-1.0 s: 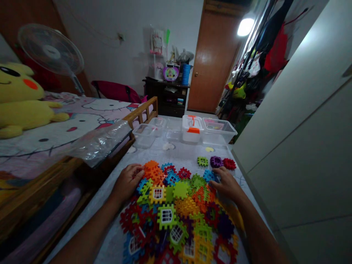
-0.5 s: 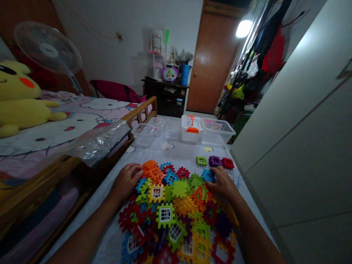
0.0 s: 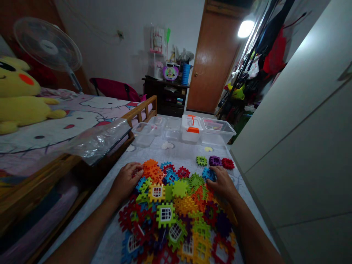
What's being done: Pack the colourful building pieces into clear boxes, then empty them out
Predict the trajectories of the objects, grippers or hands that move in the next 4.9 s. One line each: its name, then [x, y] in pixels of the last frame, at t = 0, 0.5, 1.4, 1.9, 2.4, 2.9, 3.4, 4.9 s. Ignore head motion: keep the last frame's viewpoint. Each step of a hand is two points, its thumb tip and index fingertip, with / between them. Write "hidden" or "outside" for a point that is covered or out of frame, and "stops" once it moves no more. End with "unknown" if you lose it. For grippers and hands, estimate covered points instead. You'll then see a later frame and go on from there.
blue square frame piece: [208, 174] [208, 172] [188, 160] stops
right hand: [209, 179]/[208, 169] [209, 178]/[208, 166] [190, 166]/[187, 157] [196, 158]/[195, 148] [190, 164]/[187, 155] [190, 166]/[189, 155] [190, 165]/[190, 156] [184, 191]/[179, 178]

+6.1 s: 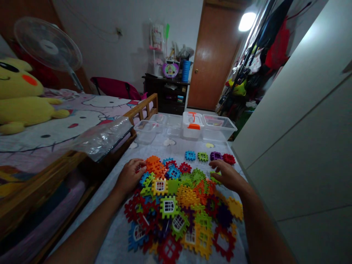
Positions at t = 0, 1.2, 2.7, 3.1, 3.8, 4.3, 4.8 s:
lime green solid square piece: [216, 177] [217, 177] [217, 176] [217, 176] [207, 154] [204, 154] [203, 154]
right hand: [213, 174]/[208, 167] [227, 178]/[224, 177] [217, 183]/[215, 172] [218, 184]/[215, 172] [208, 160]/[206, 150] [204, 162]/[202, 150] [204, 162]/[202, 153]

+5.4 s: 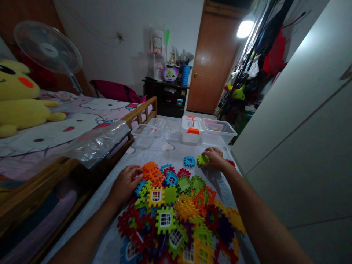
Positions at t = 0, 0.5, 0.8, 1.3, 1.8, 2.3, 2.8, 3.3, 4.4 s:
lime green solid square piece: [203, 158] [216, 181] stops
green square frame piece: [200, 163] [200, 163] [200, 163] [201, 162] [212, 170] [226, 186] [228, 186] [205, 158] [202, 163]
right hand: [203, 167]/[201, 156] [215, 189]/[214, 179] [214, 189]/[212, 175] [204, 169]/[202, 160] [213, 175]/[208, 163] [228, 194]/[223, 180] [230, 195]/[225, 179] [207, 166]/[205, 156] [193, 184]/[189, 170]

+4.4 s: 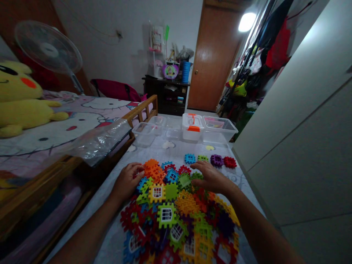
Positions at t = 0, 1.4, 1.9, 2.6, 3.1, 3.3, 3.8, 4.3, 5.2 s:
green square panel piece: hidden hidden hidden [213, 168] [217, 178] [215, 178] [215, 177] [213, 162] [203, 157]
right hand: [193, 181]/[190, 167] [216, 177]/[213, 172] [201, 179]/[199, 176] [219, 168]/[216, 167] [219, 185]/[217, 180] [219, 186]/[215, 171] [218, 185]/[214, 173] [213, 170]/[212, 159] [205, 164]/[203, 152]

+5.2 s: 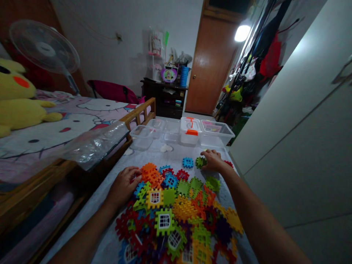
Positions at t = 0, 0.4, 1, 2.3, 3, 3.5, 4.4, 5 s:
lime green solid square piece: [213, 184] [213, 183] [212, 182] [175, 161] stops
right hand: [203, 168]/[201, 156] [216, 189]/[214, 180] [211, 189]/[211, 179] [176, 168]/[176, 159] [170, 169]/[165, 165] [169, 179]/[161, 177] [205, 175]/[198, 169] [201, 195]/[197, 180]

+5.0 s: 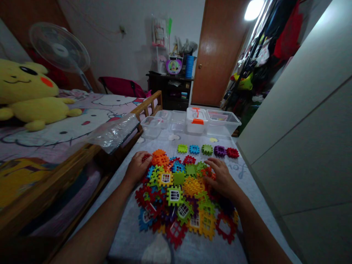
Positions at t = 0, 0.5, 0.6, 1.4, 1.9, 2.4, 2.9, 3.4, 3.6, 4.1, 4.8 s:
red square window piece: [175, 230] [175, 230] [175, 230] [188, 158] stops
yellow gear piece: [192, 187] [192, 187] [192, 187] [195, 182] [201, 178] [191, 177] [197, 187] stops
right hand: [206, 175]/[203, 163] [180, 228]/[176, 195] [172, 258]/[168, 216] [197, 184]/[192, 177] [203, 175]/[204, 174] [192, 188]/[192, 170] [204, 172]/[203, 173] [208, 171]/[207, 170] [210, 168]/[210, 168] [212, 164]/[211, 164] [210, 178]/[206, 164]

